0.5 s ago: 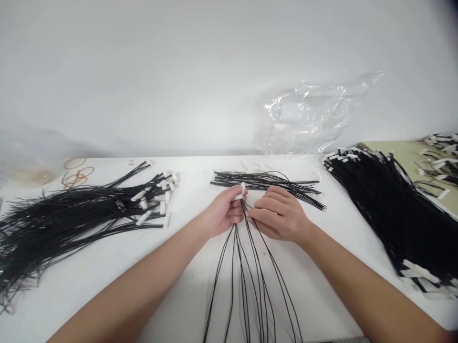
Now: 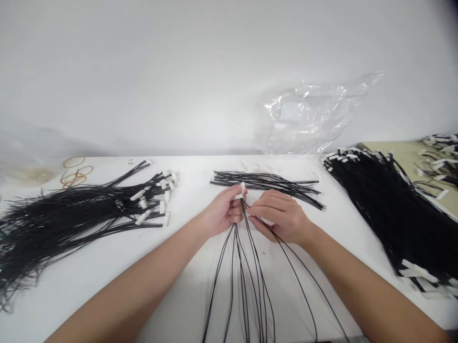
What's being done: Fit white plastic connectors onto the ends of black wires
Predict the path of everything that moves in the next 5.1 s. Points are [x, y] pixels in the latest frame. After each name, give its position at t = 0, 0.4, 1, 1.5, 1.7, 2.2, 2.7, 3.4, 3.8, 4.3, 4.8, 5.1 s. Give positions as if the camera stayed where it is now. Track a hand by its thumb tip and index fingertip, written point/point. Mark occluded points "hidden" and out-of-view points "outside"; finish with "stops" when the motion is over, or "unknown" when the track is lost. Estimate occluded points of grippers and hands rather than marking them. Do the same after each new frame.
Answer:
left hand: [247, 186]/[243, 195] [246, 186]/[244, 195] [247, 189]/[246, 192] [248, 189]/[246, 191] [248, 188]/[247, 191] [249, 188]/[248, 192] [249, 187]/[248, 193] [255, 193]/[251, 200] [257, 199]/[254, 204] [249, 189]/[247, 195] stops
right hand: [256, 218]/[251, 217] [259, 209]/[256, 209] [356, 150]/[338, 151] [280, 193]/[279, 190] [275, 197]/[273, 198] [276, 197]/[274, 200] [279, 196]/[275, 198] [277, 195]/[274, 195] [270, 197]/[266, 197] [267, 207]/[261, 211] [260, 212]/[256, 219] [258, 210]/[257, 218]

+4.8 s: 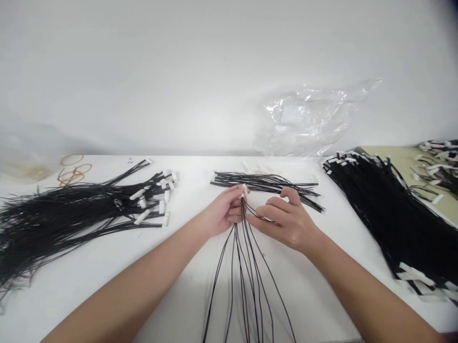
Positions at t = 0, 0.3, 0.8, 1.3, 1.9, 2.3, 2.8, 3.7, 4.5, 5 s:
black wire bundle with white connectors: [241, 229] [242, 229] [245, 230] [242, 229] [241, 230] [241, 230] [240, 230] [240, 230] [242, 236] [241, 239]
left hand: [247, 188]/[246, 194] [248, 188]/[248, 194] [248, 187]/[248, 192] [247, 187]/[247, 192] [250, 187]/[248, 193] [250, 188]/[250, 195] [250, 189]/[251, 195] [251, 189]/[251, 195] [259, 198]/[255, 202] [262, 201]/[256, 204]
right hand: [261, 214]/[257, 220] [259, 212]/[258, 219] [264, 204]/[263, 205] [340, 156]/[332, 159] [283, 188]/[287, 191] [278, 189]/[282, 194] [279, 195]/[280, 196] [280, 198]/[280, 201] [279, 197]/[273, 197] [272, 199]/[268, 201]

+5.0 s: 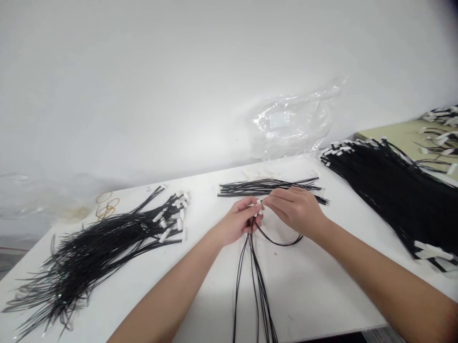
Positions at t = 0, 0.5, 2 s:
left hand: [263, 204]/[259, 208] [253, 195]/[255, 200] [256, 196]/[256, 200]
right hand: [272, 200]/[269, 203] [265, 217]/[261, 222] [303, 167]/[299, 164]

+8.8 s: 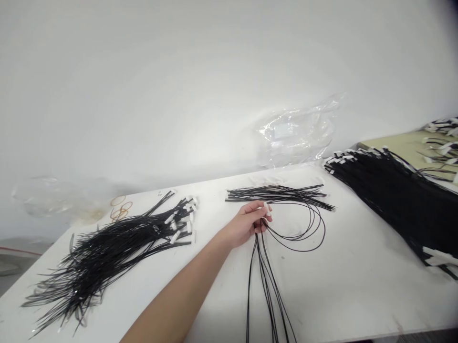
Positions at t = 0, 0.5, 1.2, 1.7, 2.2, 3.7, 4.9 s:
black wire bundle with white connectors: [258, 241] [258, 241] [256, 234] [254, 231] [256, 231] [259, 234] [259, 236]
left hand: [267, 207]/[269, 212] [267, 206]/[269, 211] [258, 198]/[259, 204] [255, 196]/[257, 200] [257, 197]/[258, 203] [263, 202]/[264, 208] [266, 205]/[265, 213]

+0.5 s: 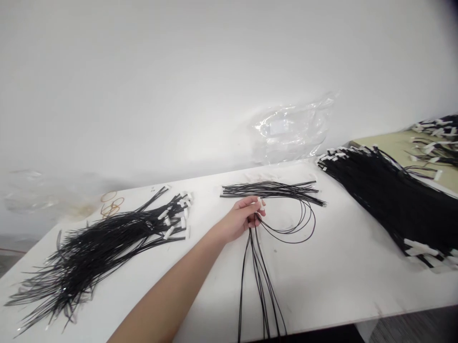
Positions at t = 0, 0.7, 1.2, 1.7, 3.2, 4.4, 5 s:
black wire bundle with white connectors: [253, 235] [250, 229] [248, 226] [250, 226] [253, 229] stops
left hand: [262, 202]/[264, 207] [253, 194]/[254, 200] [250, 192]/[252, 196] [252, 192]/[252, 199] [258, 198]/[259, 204] [261, 201]/[259, 208] [260, 200]/[259, 208]

